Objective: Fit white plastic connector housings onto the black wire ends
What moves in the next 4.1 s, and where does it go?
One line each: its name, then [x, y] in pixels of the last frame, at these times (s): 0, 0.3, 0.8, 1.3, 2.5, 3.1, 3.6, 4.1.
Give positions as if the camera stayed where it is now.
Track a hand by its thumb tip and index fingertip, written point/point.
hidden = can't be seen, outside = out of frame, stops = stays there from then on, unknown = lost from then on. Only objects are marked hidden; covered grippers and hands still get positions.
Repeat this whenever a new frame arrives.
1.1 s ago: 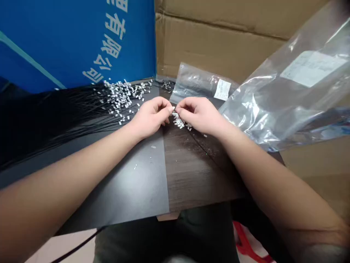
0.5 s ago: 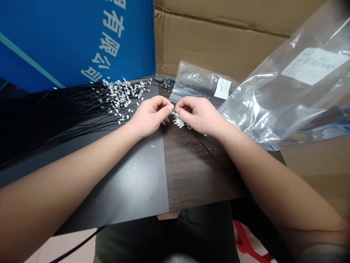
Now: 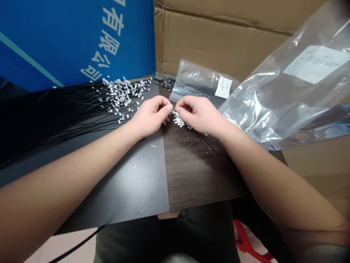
thin black wire: [201, 145] [202, 145] [201, 145] [200, 145] [193, 154] [183, 152] [179, 151] [175, 150]
left hand: [173, 108]/[170, 111] [175, 106]/[169, 111] [177, 106]/[169, 111] [176, 101]/[171, 107] [178, 104]/[170, 111] [178, 102]/[174, 108] [180, 108]/[175, 110] [177, 111]/[174, 113]
right hand: [178, 112]/[178, 115] [177, 111]/[176, 114] [176, 111]/[175, 115] [177, 107]/[177, 112] [175, 108]/[168, 106] [174, 103]/[170, 104] [173, 101]/[173, 99] [173, 102]/[175, 105]

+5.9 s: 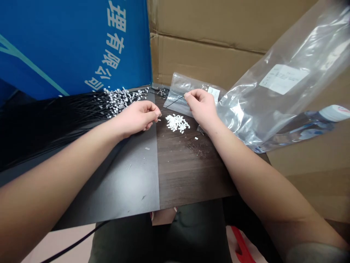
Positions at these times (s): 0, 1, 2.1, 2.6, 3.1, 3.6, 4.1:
thin black wire: [156, 114] hidden hidden hidden [186, 156] [177, 161] [174, 159]
left hand: [163, 114]/[158, 118] [208, 185]/[183, 180] [202, 184]/[182, 179] [200, 208]/[186, 206] [179, 217]/[182, 208] [180, 127]/[173, 130] [180, 126]/[173, 132]
right hand: [185, 94]/[187, 100] [171, 100]/[171, 103] [149, 66]/[150, 65] unknown

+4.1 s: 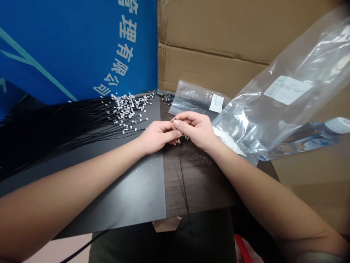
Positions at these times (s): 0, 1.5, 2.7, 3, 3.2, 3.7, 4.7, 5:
thin black wire: [181, 167] [180, 167] [177, 165] [201, 163] [207, 160] [209, 163] stops
left hand: [187, 134]/[180, 138] [186, 131]/[182, 134] [191, 155]/[184, 160] [170, 115]/[167, 118] [165, 119]/[164, 120] [165, 124]/[164, 125] [163, 123]/[164, 125] [166, 126]/[163, 126]
right hand: [173, 123]/[175, 123] [175, 125]/[174, 126] [204, 91]/[202, 96] [194, 102]/[195, 105] [194, 101]/[195, 104] [197, 97]/[196, 101] [190, 103]/[193, 106] [191, 102]/[192, 106]

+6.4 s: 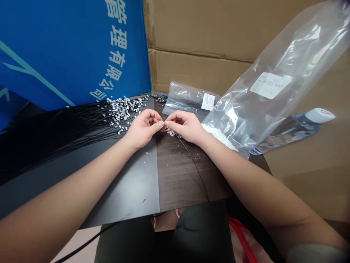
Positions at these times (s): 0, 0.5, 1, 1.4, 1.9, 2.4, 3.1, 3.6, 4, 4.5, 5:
left hand: [169, 124]/[159, 120] [166, 121]/[158, 120] [165, 120]/[157, 118] [164, 120]/[155, 119] [165, 124]/[157, 119] [165, 125]/[158, 121] [165, 122]/[164, 124] [164, 122]/[161, 124] [165, 123]/[162, 125] stops

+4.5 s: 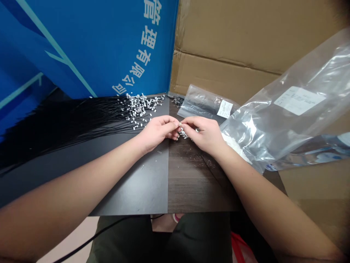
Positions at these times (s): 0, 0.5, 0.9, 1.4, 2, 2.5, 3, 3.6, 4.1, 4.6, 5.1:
thin black wire: [205, 161] [204, 160] [202, 162] [200, 165] [210, 162] [212, 161] stops
right hand: [183, 125]/[179, 128] [183, 126]/[179, 128] [182, 124]/[180, 122] [181, 125]/[182, 122] [181, 127]/[183, 127] [181, 126]/[183, 126] [183, 125]/[183, 128] [182, 124]/[183, 129] [182, 127]/[185, 128] [182, 130]/[188, 131] [181, 131]/[189, 131]

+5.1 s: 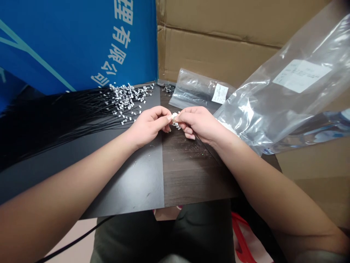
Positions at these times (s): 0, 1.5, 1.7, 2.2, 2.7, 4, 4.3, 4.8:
left hand: [175, 119]/[171, 122] [177, 118]/[171, 120] [177, 118]/[171, 120] [177, 118]/[171, 120] [178, 118]/[172, 121] [174, 117]/[169, 118] stops

